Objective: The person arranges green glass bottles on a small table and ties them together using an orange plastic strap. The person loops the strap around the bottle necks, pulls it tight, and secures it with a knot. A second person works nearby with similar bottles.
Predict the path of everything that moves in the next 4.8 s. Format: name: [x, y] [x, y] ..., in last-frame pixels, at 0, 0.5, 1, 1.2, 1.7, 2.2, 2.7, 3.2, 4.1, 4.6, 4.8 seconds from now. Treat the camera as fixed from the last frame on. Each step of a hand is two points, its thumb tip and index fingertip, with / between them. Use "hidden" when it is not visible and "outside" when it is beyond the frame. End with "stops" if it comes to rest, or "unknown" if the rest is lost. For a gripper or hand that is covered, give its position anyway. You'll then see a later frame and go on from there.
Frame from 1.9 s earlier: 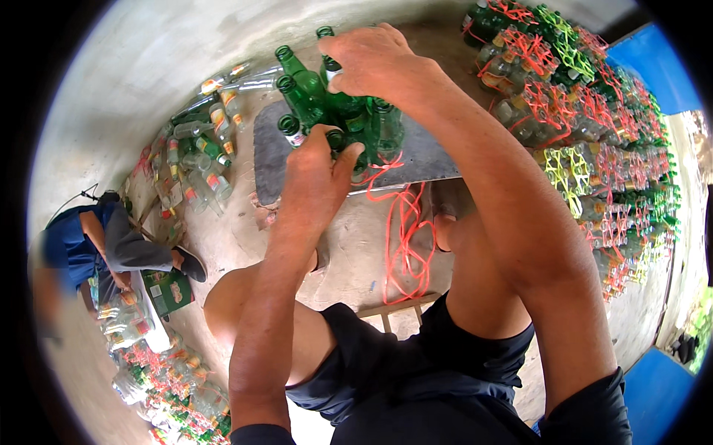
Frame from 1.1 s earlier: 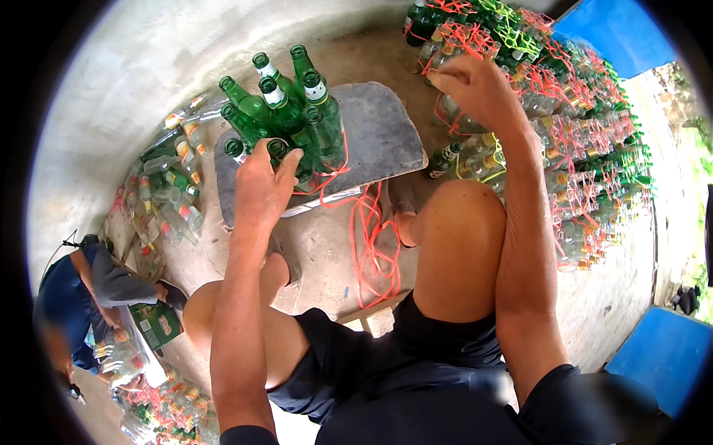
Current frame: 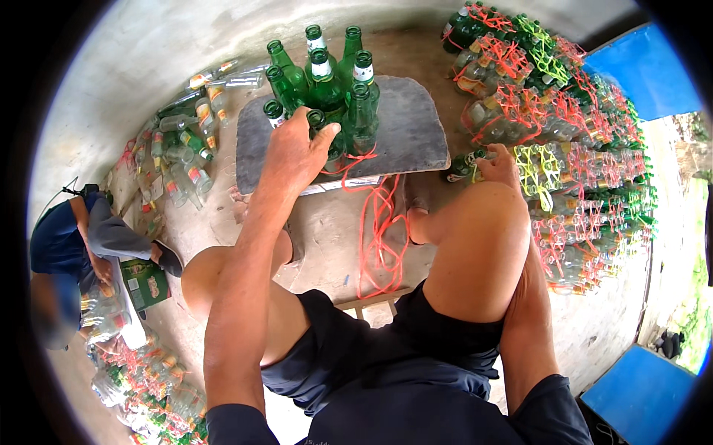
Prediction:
green glass beer bottle with label: [463, 166] [461, 166] [459, 166] [462, 168] [475, 167] [508, 151] [536, 142] [538, 96] [302, 23] [303, 53] [309, 62]
right hand: [479, 161]/[489, 148] [470, 160]/[480, 148] [466, 159]/[476, 152] [469, 161]/[479, 157] [492, 156]/[501, 159] [528, 136]/[538, 145] [557, 118]/[569, 128] [580, 41]/[596, 70] outside outside [306, 2]/[340, 3]

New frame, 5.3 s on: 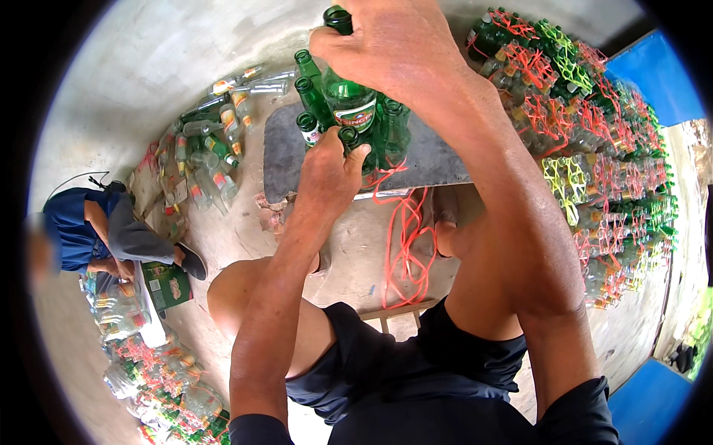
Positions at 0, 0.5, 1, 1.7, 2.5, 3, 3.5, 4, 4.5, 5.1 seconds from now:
green glass beer bottle with label: [349, 89] [347, 102] [334, 114] [343, 113] [342, 108] [343, 108] [348, 105] [355, 108] [354, 107] [349, 108]
right hand: [329, 31]/[361, 26] [317, 45]/[334, 37] [324, 77]/[336, 70] [344, 102]/[347, 94] [345, 107]/[344, 95] [341, 112]/[351, 98] [343, 111]/[356, 95] stops

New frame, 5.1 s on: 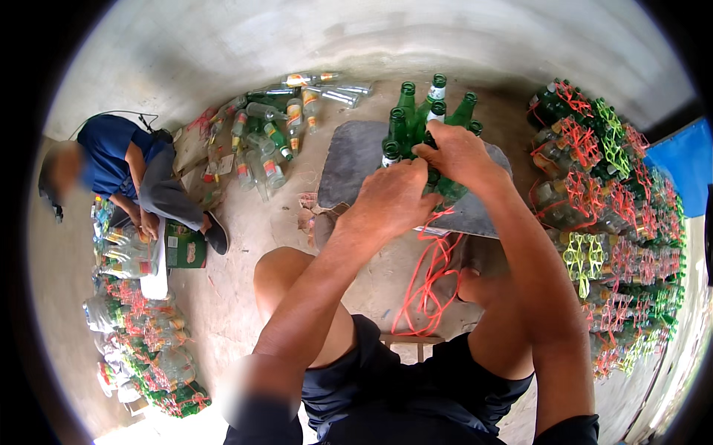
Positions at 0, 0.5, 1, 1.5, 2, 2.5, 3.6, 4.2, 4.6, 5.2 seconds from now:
left hand: [434, 198]/[419, 179] [429, 132]/[424, 124] [421, 129]/[423, 121] [421, 128]/[420, 128] stops
right hand: [421, 149]/[438, 142] [419, 145]/[430, 141] [424, 145]/[429, 136] stops

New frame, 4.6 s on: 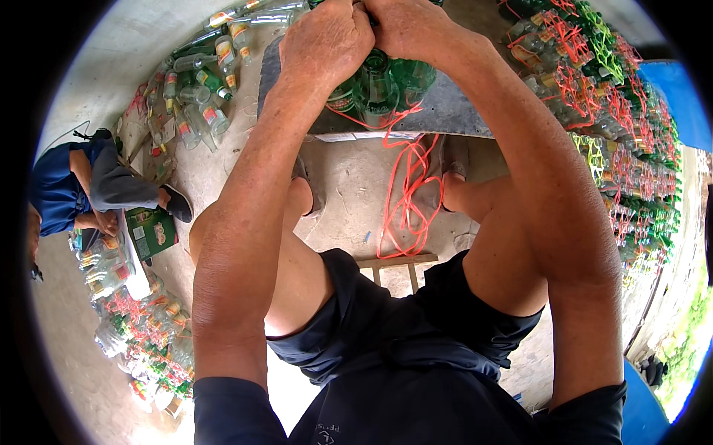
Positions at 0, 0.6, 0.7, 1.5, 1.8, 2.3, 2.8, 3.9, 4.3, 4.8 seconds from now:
left hand: [355, 7]/[348, 12] [356, 6]/[349, 12] [357, 6]/[349, 12] [351, 9]/[350, 11] [351, 7]/[348, 8] [353, 10]/[346, 13] [359, 12]/[360, 6] [363, 19]/[366, 3] stops
right hand: [372, 29]/[372, 21] [370, 27]/[370, 19] [370, 28]/[370, 18] [368, 37]/[368, 32] [363, 41]/[366, 31] [371, 46]/[371, 37] [376, 53]/[376, 47] [369, 50]/[374, 48] stops

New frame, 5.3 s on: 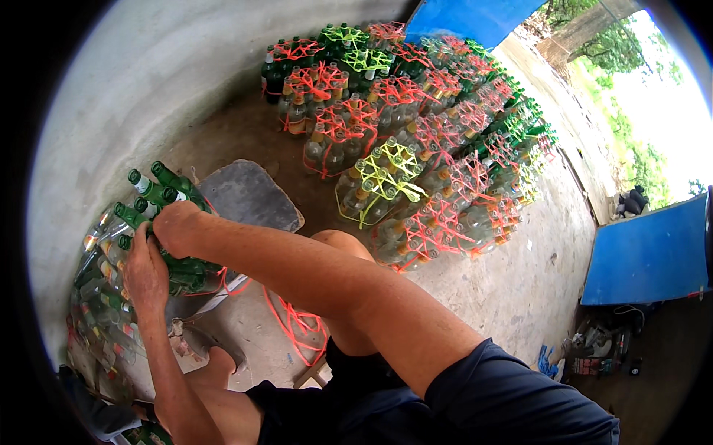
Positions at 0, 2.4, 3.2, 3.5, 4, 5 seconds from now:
left hand: [149, 239]/[145, 223] [164, 237]/[158, 231] [165, 236]/[157, 229] [164, 237]/[157, 232] [161, 241]/[155, 230] [160, 242]/[152, 227]
right hand: [170, 248]/[172, 241] [177, 230]/[176, 227] [179, 230]/[176, 226] [178, 231]/[176, 227] [180, 232]/[180, 229] [180, 233]/[182, 230]

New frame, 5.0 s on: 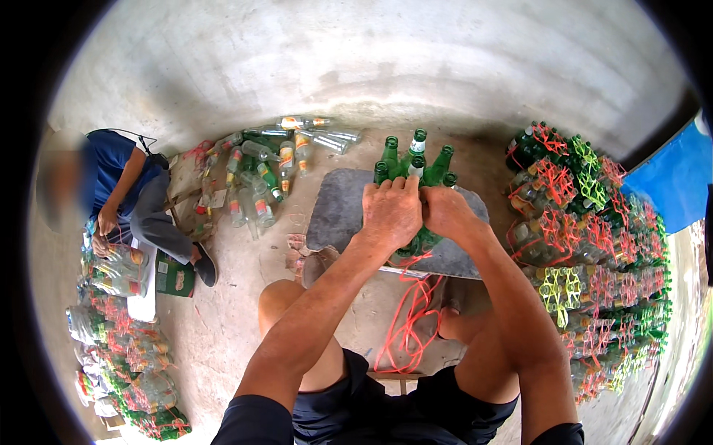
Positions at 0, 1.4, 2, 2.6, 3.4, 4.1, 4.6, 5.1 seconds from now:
right hand: [421, 206]/[421, 205] [443, 218]/[453, 209] [443, 219]/[447, 203] [442, 218]/[448, 203] [437, 218]/[442, 203] [440, 217]/[439, 211] stops

